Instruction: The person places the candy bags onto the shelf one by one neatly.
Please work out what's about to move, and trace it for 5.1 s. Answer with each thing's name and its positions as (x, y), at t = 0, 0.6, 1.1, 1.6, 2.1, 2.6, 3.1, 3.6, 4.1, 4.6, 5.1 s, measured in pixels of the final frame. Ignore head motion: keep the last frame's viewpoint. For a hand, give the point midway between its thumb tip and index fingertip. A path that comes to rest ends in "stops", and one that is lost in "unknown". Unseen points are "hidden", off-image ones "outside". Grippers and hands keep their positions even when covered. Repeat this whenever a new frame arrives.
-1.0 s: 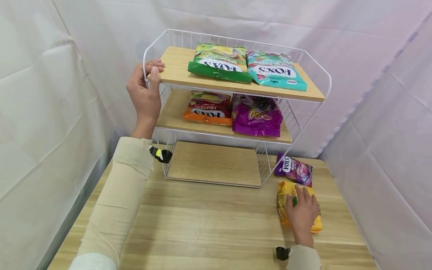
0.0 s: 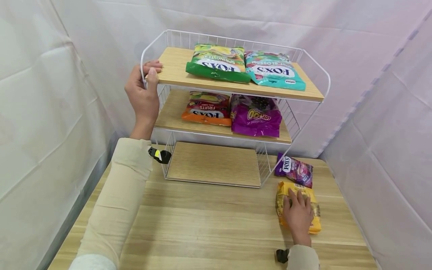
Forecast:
yellow mango candy bag: (298, 207) (293, 210) (289, 213) (282, 216) (280, 218) (280, 218) (272, 219) (262, 219) (255, 220) (245, 218) (238, 218)
right hand: (290, 194) (285, 196) (281, 200) (274, 205) (276, 205) (281, 207) (274, 207) (266, 208) (259, 208) (248, 207) (239, 207)

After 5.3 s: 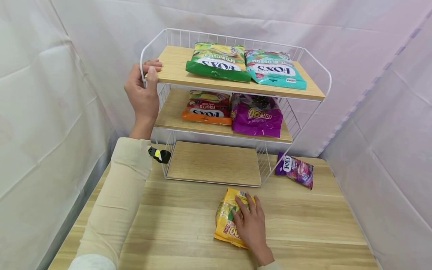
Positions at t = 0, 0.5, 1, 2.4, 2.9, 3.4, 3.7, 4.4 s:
yellow mango candy bag: (236, 218) (231, 218) (232, 218) (233, 219) (230, 218) (229, 218) (227, 217) (223, 210)
right hand: (235, 206) (231, 208) (241, 209) (247, 216) (245, 216) (243, 214) (242, 213) (237, 205)

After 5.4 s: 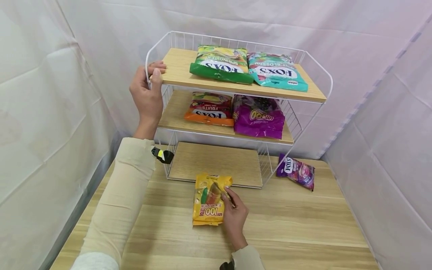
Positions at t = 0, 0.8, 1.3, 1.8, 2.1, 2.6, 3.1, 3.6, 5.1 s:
yellow mango candy bag: (212, 200) (204, 194) (199, 188) (196, 185) (196, 183) (197, 186) (198, 187) (197, 186) (195, 175)
right hand: (224, 194) (215, 187) (212, 181) (209, 177) (210, 175) (211, 179) (198, 197) (190, 207) (187, 188)

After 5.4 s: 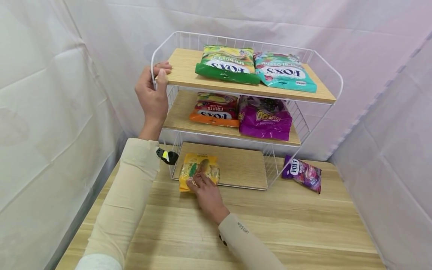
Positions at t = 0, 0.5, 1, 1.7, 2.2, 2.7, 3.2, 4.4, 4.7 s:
yellow mango candy bag: (200, 173) (200, 170) (201, 168) (200, 168) (200, 167) (200, 163) (201, 161) stops
right hand: (191, 186) (191, 182) (193, 184) (191, 197) (191, 194) (193, 191) (193, 187) (212, 192) (228, 194)

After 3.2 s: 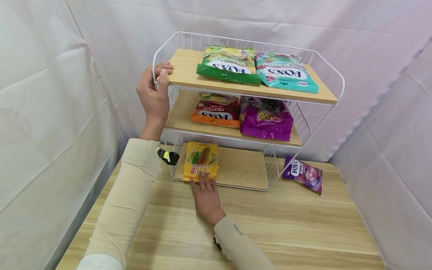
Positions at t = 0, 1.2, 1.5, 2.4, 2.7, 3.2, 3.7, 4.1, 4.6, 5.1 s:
right hand: (194, 187) (213, 192) (229, 194) (270, 196) (277, 195) (284, 191) (287, 186) (286, 183) (285, 183) (283, 181)

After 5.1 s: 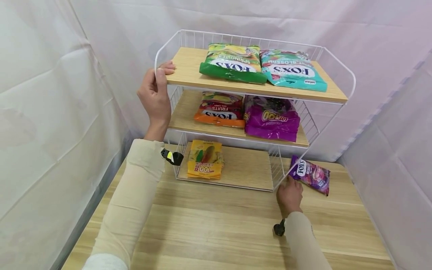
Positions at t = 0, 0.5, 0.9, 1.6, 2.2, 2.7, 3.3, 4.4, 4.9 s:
purple Fox's berries candy bag: (310, 175) (310, 175) (311, 175) (310, 174) (309, 175) (307, 175) (304, 178) (301, 181) (301, 184)
right hand: (289, 181) (290, 182) (289, 180) (294, 178) (293, 177) (290, 180) (288, 184) (281, 191) (279, 193)

